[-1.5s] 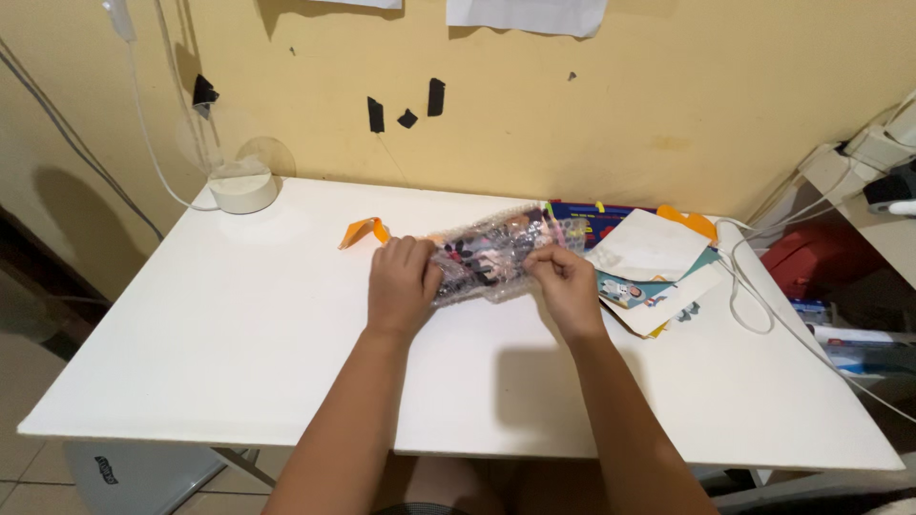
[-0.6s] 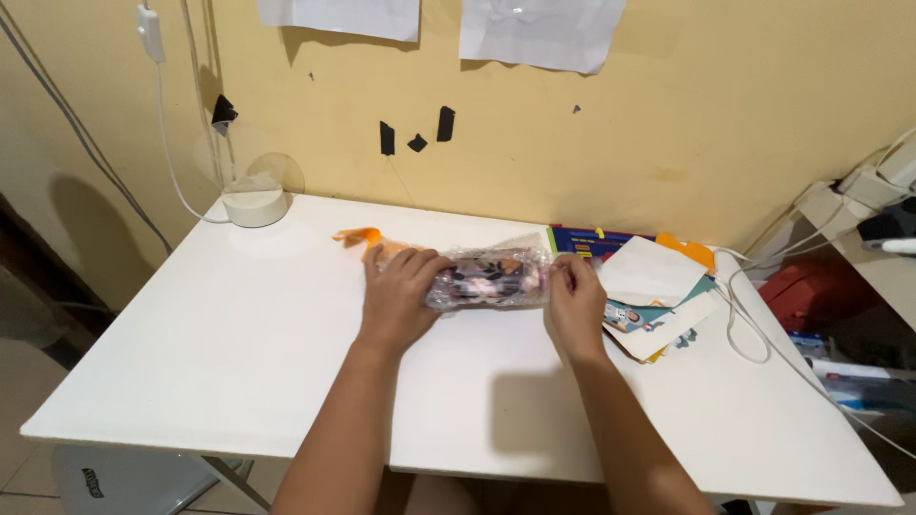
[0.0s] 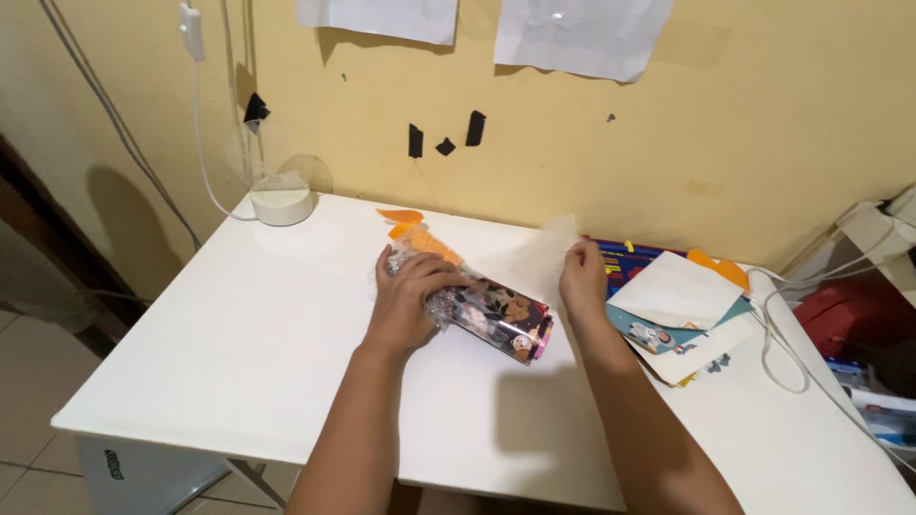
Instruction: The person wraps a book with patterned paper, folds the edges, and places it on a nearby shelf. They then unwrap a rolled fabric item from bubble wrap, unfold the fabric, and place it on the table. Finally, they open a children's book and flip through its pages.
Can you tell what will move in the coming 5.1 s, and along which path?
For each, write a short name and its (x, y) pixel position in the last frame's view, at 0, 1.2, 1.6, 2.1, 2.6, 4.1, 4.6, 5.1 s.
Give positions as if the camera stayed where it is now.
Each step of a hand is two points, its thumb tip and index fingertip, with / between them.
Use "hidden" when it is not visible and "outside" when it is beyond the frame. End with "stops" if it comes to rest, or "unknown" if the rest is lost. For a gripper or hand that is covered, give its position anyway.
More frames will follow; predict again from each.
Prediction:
gray floral wrapping paper: (479, 308) (453, 305) (506, 281) (507, 268) (576, 260) outside stops
dark purple bear wrapping paper with barcode: (518, 323) hidden (517, 348) (462, 292) (477, 301) (527, 333) (575, 336) (606, 314)
torn outer bubble wrap: (422, 279) (389, 274) (389, 251) (397, 264) stops
small bubble wrap scrap: (551, 246) (568, 264) (568, 264) (568, 264) hidden hidden hidden hidden
torn orange plastic packaging: (415, 236) (384, 241) (335, 247) (339, 253) stops
left hand: (451, 310)/(466, 283) (370, 263)/(366, 261) (401, 260)/(373, 235) (448, 272)/(435, 250) (444, 276)/(444, 257) (510, 347)/(509, 344) (446, 306)/(432, 272) (433, 320)/(405, 243)
right hand: (573, 251)/(573, 253) (536, 351)/(524, 276) (512, 273)/(508, 263) (517, 287)/(501, 273) (582, 271)/(550, 252) (525, 313)/(524, 309) (628, 305)/(634, 304) (669, 267)/(676, 263)

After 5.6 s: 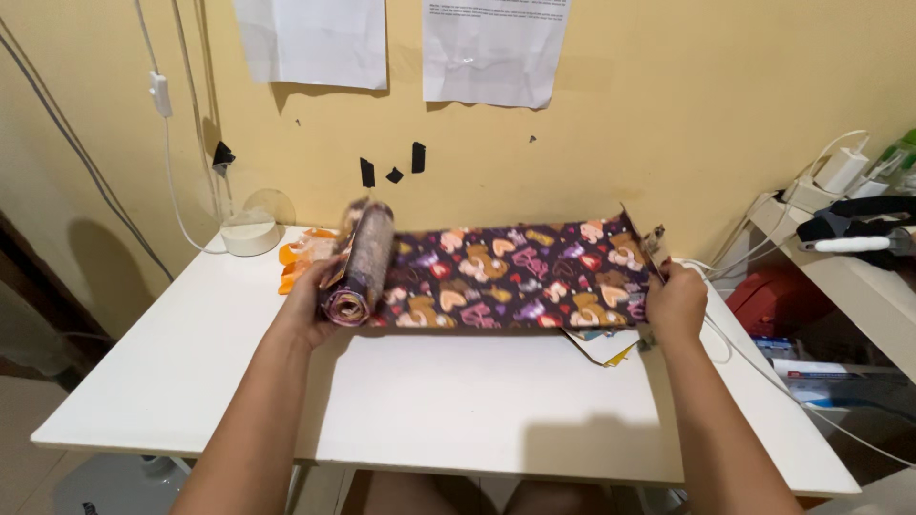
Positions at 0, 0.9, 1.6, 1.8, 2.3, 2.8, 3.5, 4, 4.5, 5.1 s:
dark purple bear wrapping paper with barcode: (494, 278) (473, 300) stops
dark purple bear wrapping paper: hidden hidden (437, 282) (433, 281) (449, 297) (450, 313) (411, 333) (356, 325) (366, 291) (446, 312)
long bubble wrap strip: (366, 255) (426, 282) (432, 278) (441, 282) (474, 285) (500, 287) (548, 288) (536, 301) (558, 295) (660, 292)
left hand: (336, 258)/(354, 267) (431, 321)/(410, 282) (447, 313)/(416, 280) (426, 305)/(421, 293) (427, 315)/(458, 302) (413, 291)/(463, 307) (377, 273)/(416, 287) (325, 271)/(365, 285) (351, 252)/(351, 248) (402, 273)/(424, 295)
right hand: (651, 274)/(662, 268) (444, 305)/(455, 298) (449, 309)/(473, 270) (484, 302)/(487, 290) (483, 302)/(516, 261) (517, 305)/(538, 261) (648, 246)/(678, 213) (668, 270)/(694, 254) (526, 283)/(547, 253) (505, 288)/(488, 293)

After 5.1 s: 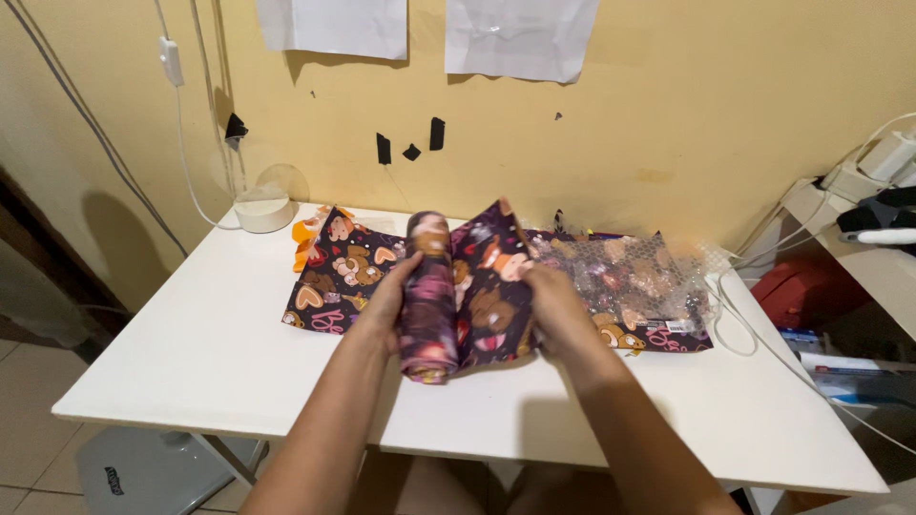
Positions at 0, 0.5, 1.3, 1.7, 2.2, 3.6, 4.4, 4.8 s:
dark purple bear wrapping paper: (465, 293) (502, 262) (511, 263) (516, 266) (457, 239) stops
pink bear and balloon wrapping paper: hidden (436, 266) (409, 229) (420, 234) (440, 236) (531, 264) (502, 310) (502, 310)
yellow teddy bear wrapping paper: hidden hidden hidden hidden hidden (366, 220) (440, 265) (428, 263)
square bubble wrap piece: hidden hidden hidden hidden hidden hidden (388, 239) (341, 229)
left hand: (421, 253)/(442, 275) (403, 265)/(413, 284) (392, 268)/(358, 241) (369, 264)/(353, 237) (409, 236)/(407, 225) (344, 253)/(320, 222) (476, 323)/(468, 317) (362, 276)/(345, 246)
right hand: (526, 271)/(508, 276) (599, 232)/(584, 232) (640, 245)/(631, 251) (668, 266)/(678, 254) (533, 258)/(538, 244) (663, 273)/(690, 261) (487, 277)/(483, 273) (500, 258)/(494, 245)

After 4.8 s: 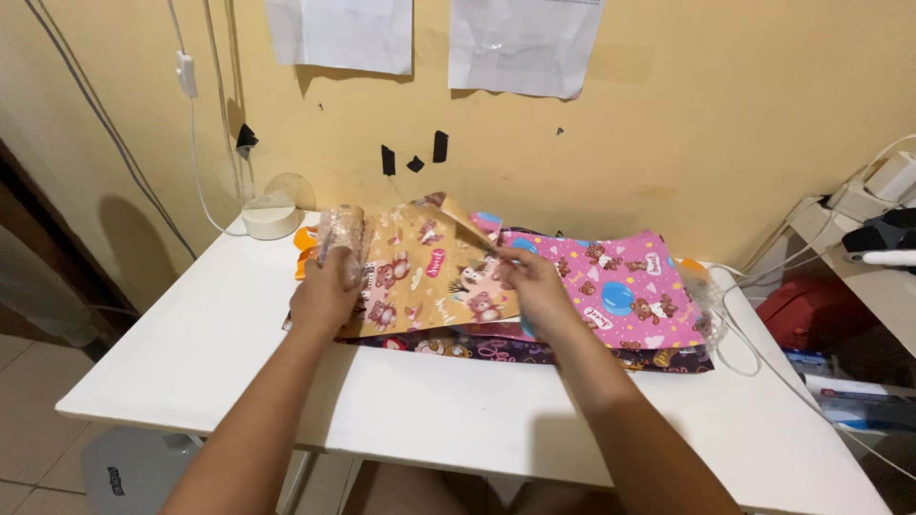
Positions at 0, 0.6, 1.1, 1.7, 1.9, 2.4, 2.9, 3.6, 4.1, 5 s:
pink bear and balloon wrapping paper: (601, 290) (601, 290) (601, 290) (601, 290) (601, 290) (601, 290) (601, 290) (601, 290) (637, 278) (487, 313)
yellow teddy bear wrapping paper: (426, 272) (512, 250) (560, 259) (581, 285) (586, 286) (599, 291) (550, 277) (521, 280) (516, 286) (488, 268)
long bubble wrap strip: (707, 303) (707, 303) (707, 303) (707, 303) (707, 303) (707, 303) (707, 303) (707, 303) (689, 277) (661, 235)
square bubble wrap piece: (341, 236) (411, 180) (511, 204) (469, 237) (455, 248) (480, 263) (402, 239) (349, 257) (340, 256) (340, 256)
left hand: (361, 282)/(346, 253) (415, 180)/(396, 167) (511, 229)/(498, 211) (495, 248)/(460, 221) (459, 278)/(440, 231) (530, 360)/(533, 355) (460, 283)/(449, 264) (389, 289)/(373, 269) (485, 334)/(482, 292) (551, 315)/(551, 279)
right hand: (499, 268)/(494, 256) (592, 285)/(585, 278) (623, 292)/(616, 289) (684, 301)/(682, 295) (687, 311)/(697, 284) (527, 331)/(516, 304) (526, 328)/(519, 311) (629, 315)/(681, 300) (613, 304)/(637, 292) (649, 304)/(646, 286)

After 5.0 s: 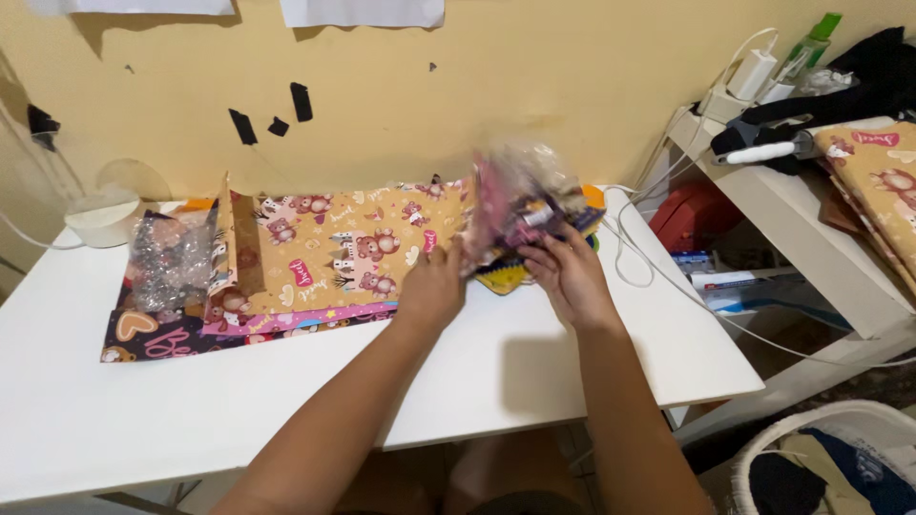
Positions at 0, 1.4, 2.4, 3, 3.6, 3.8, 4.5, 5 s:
long bubble wrap strip: (537, 179) (551, 214) stops
Antariksa children's astronaut book: (508, 272) (648, 219) (525, 277) (522, 281) (497, 256) (516, 261) (498, 247) (490, 232)
loose white pages: hidden (709, 253) (579, 275) (612, 278) (620, 242) (544, 275) (617, 304) (617, 304)
left hand: (459, 276)/(453, 238) (488, 303)/(480, 268) (502, 277)/(491, 268) (524, 296)/(480, 243) (478, 260)/(456, 225) (500, 264)/(494, 234) (463, 250)/(474, 236) (468, 237)/(465, 224)
right hand: (554, 246)/(549, 228) (711, 253)/(714, 222) (574, 274)/(570, 272) (589, 305)/(664, 283) (656, 245)/(673, 224) (574, 265)/(586, 258) (580, 261)/(582, 252) (523, 259)/(519, 241)

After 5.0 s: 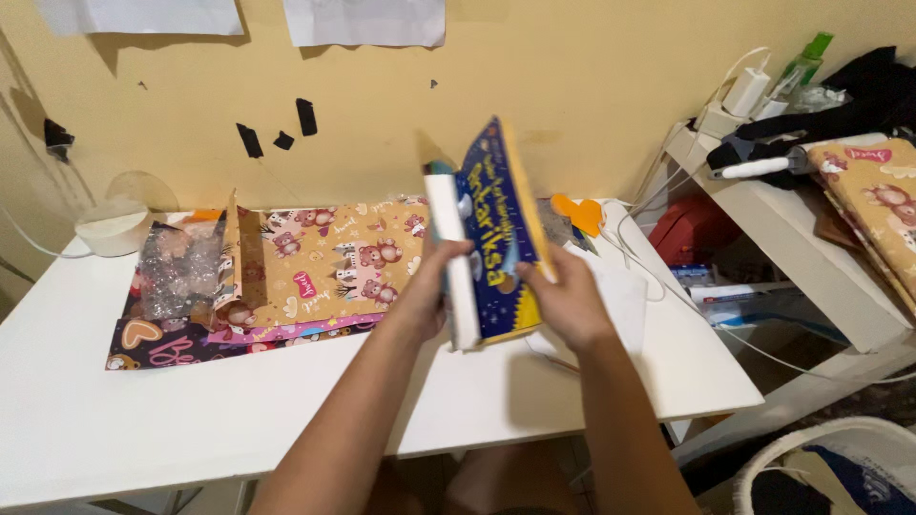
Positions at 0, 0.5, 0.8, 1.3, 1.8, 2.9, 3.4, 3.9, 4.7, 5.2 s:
Antariksa children's astronaut book: (487, 240) (454, 264) (462, 273) (455, 258) (446, 297) (412, 315) (401, 311) (438, 256) (552, 240) (536, 241)
left hand: (465, 244)/(463, 232) (373, 260)/(417, 244) (376, 267)/(412, 271) (368, 258)/(377, 245) (370, 283)/(380, 267) (326, 303)/(282, 259) (349, 268)/(327, 216) (382, 238)/(386, 240) (502, 189)/(496, 192) (478, 201)/(467, 193)
right hand: (518, 266)/(515, 249) (539, 280)/(583, 265) (518, 290)/(522, 270) (527, 281)/(519, 268) (512, 278)/(509, 260) (456, 273)/(452, 248) (422, 257)/(412, 246) (473, 227)/(528, 178) (652, 223)/(622, 225) (626, 235)/(670, 207)

